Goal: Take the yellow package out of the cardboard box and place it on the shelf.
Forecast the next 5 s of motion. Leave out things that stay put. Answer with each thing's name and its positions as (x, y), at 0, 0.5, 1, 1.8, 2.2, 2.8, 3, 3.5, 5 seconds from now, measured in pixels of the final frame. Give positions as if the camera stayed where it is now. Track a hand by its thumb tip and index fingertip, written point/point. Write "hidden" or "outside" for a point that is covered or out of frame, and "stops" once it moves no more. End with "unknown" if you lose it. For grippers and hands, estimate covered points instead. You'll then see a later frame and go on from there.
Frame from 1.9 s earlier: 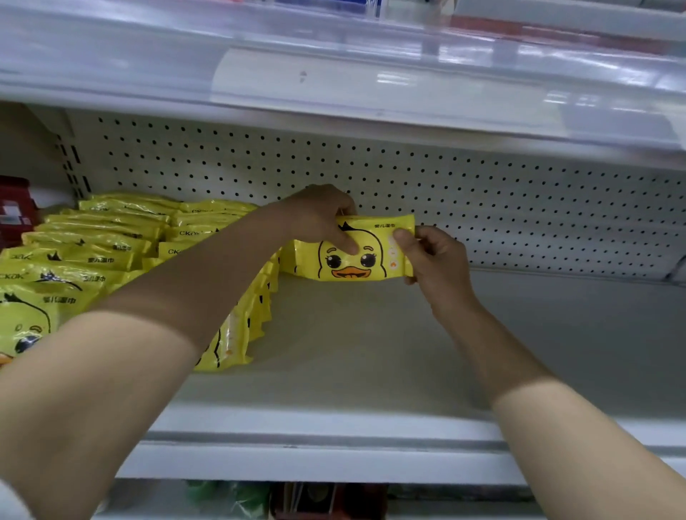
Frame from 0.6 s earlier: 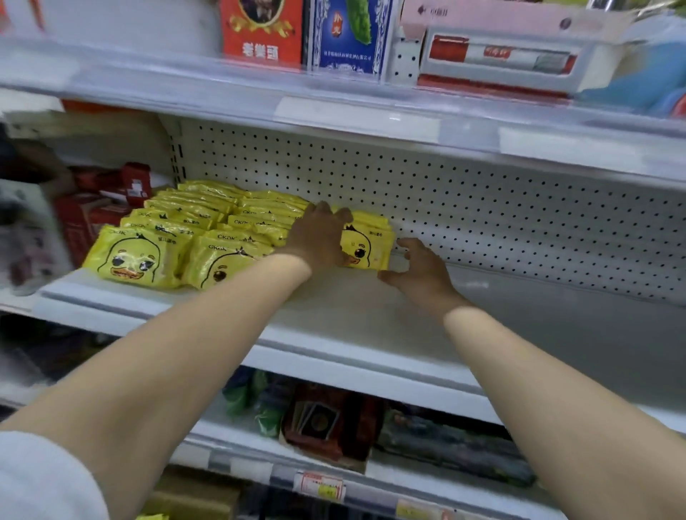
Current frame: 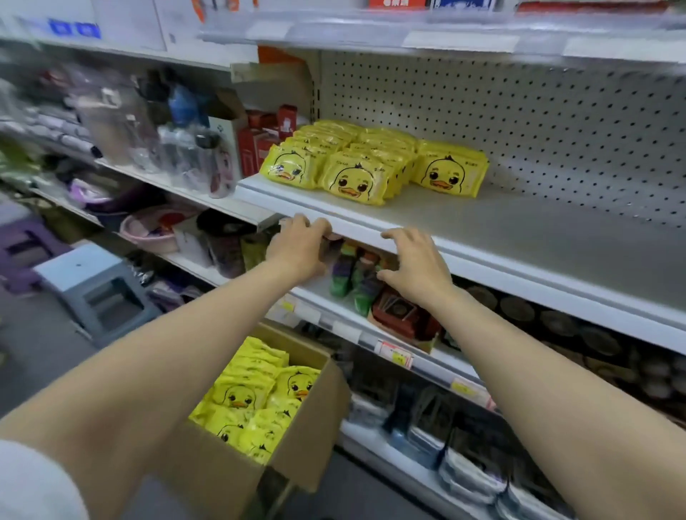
yellow duck wipes pack: hidden (243, 390) (243, 390) (243, 390) (248, 388) (252, 313) (259, 285) (309, 214) (445, 183)
yellow duck wipes pack: (298, 386) (298, 386) (298, 386) (298, 386) (293, 400) (307, 334) (321, 315) (374, 264) (527, 208)
left hand: (326, 269)/(324, 230) (239, 337)/(237, 306) (235, 382)/(240, 364) (243, 396)/(241, 377) (239, 394)/(235, 390) (247, 319)/(257, 314) (260, 289)/(269, 282) (306, 215)/(321, 210) (445, 180)/(458, 160)
right hand: (379, 270)/(385, 233) (282, 337)/(291, 313) (278, 374)/(293, 360) (299, 379)/(296, 373) (294, 390)/(301, 385) (292, 329)/(308, 330) (308, 313)/(321, 316) (361, 258)/(374, 260) (521, 206)/(526, 206)

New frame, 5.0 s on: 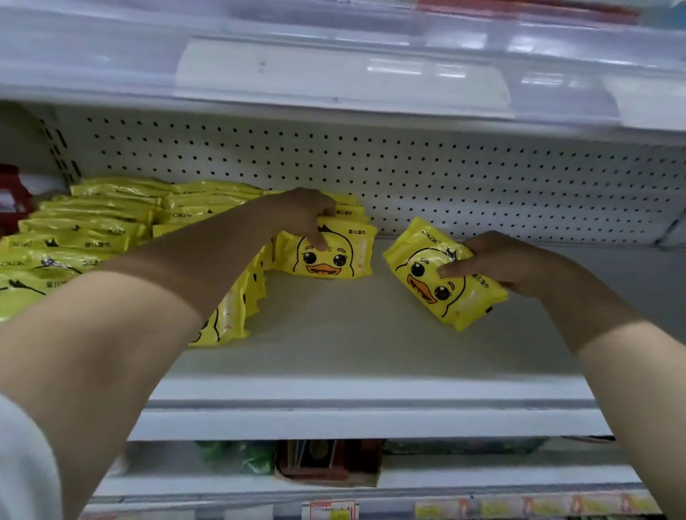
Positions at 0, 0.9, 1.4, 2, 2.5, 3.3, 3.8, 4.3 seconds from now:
yellow duck wipes pack: (442, 274) (348, 271) (323, 259) (323, 256) (325, 262) stops
left hand: (325, 250)/(330, 214) (349, 270)/(346, 247) (319, 257)/(313, 239) (317, 257)/(315, 218) (304, 268)/(298, 209) outside outside outside
right hand: (438, 278)/(438, 271) (375, 252)/(374, 238) (367, 279)/(370, 281) (371, 274)/(371, 282) (361, 279)/(378, 261) (50, 508)/(71, 411) outside outside

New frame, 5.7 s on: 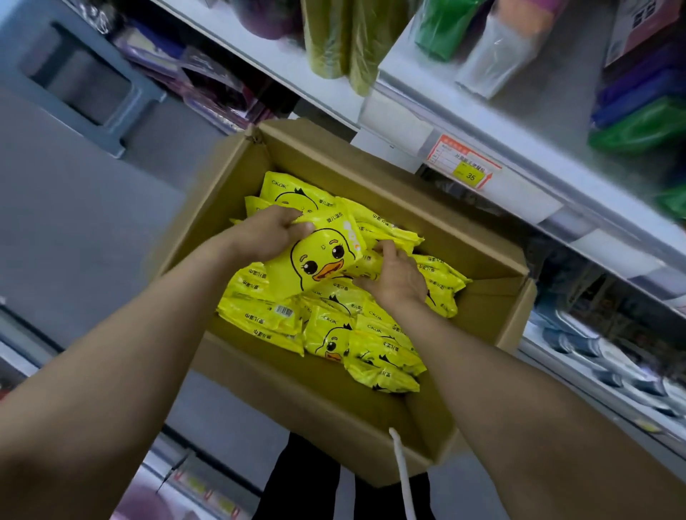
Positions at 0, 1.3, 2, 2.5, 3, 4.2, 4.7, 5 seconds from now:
yellow duck wipes pack: (368, 265) outside hidden hidden hidden hidden hidden hidden
right hand: (353, 280)/(377, 250) outside unknown

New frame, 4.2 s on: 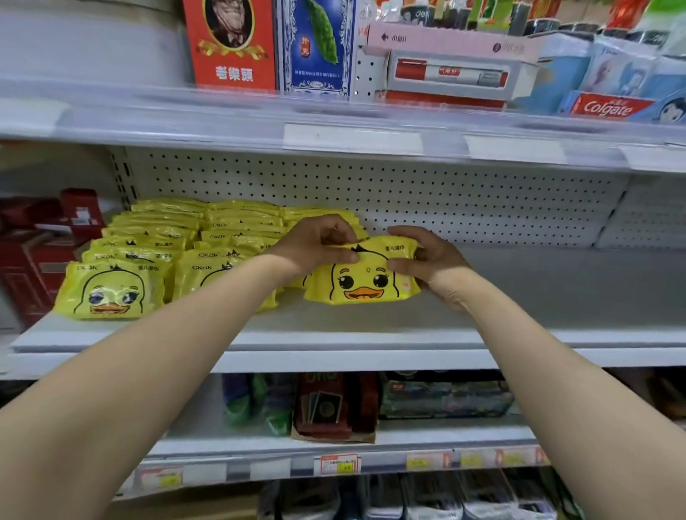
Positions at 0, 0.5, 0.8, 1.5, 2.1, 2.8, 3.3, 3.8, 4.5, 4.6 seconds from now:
yellow duck wipes pack: (362, 272) (347, 281) (346, 279) (341, 283) (327, 279) stops
left hand: (356, 261)/(354, 244) (340, 260)/(332, 254) (341, 258)/(332, 253) (343, 267)/(331, 252) (328, 271)/(326, 255) (261, 273)/(253, 236) (96, 404)/(98, 359) outside outside outside
right hand: (385, 266)/(386, 233) (377, 273)/(373, 248) (378, 266)/(374, 248) (373, 256)/(370, 247) (347, 280)/(353, 250) (297, 285)/(312, 240) (152, 417)/(158, 358) outside/(131, 506) outside outside

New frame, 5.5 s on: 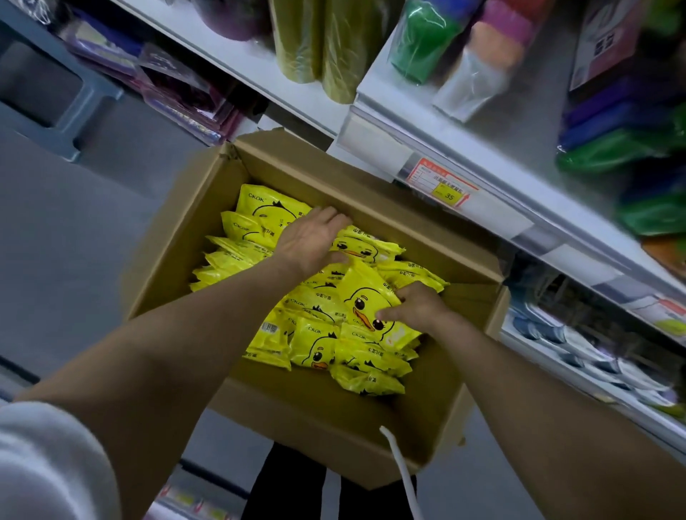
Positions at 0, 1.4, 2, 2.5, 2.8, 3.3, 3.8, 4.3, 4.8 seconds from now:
yellow duck wipes pack: (359, 249) outside hidden hidden hidden hidden hidden hidden hidden
yellow duck wipes pack: (375, 306) outside hidden hidden hidden hidden hidden hidden hidden
left hand: (350, 257)/(347, 218) outside unknown
right hand: (375, 316)/(405, 314) outside unknown

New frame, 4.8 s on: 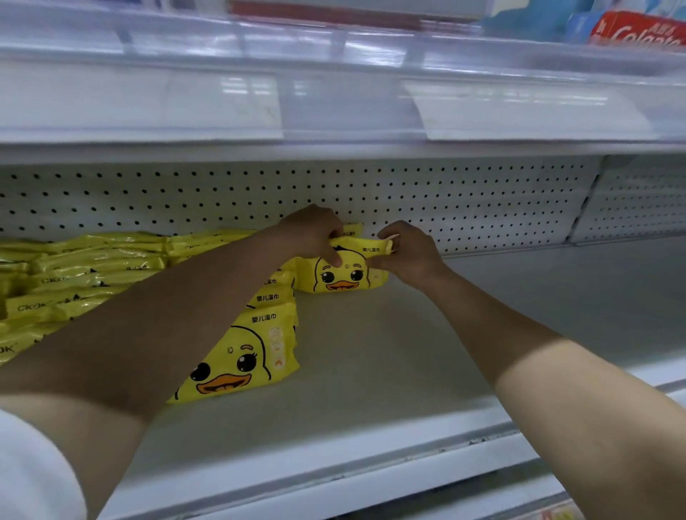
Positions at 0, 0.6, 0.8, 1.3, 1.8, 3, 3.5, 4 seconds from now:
left hand: (343, 265)/(334, 247) (326, 262)/(316, 223) (337, 260)/(329, 205) (339, 327)/(317, 259) outside outside outside outside
right hand: (366, 266)/(378, 240) (388, 280)/(398, 252) (399, 286)/(407, 255) (408, 329)/(399, 265) outside/(253, 513) outside outside outside

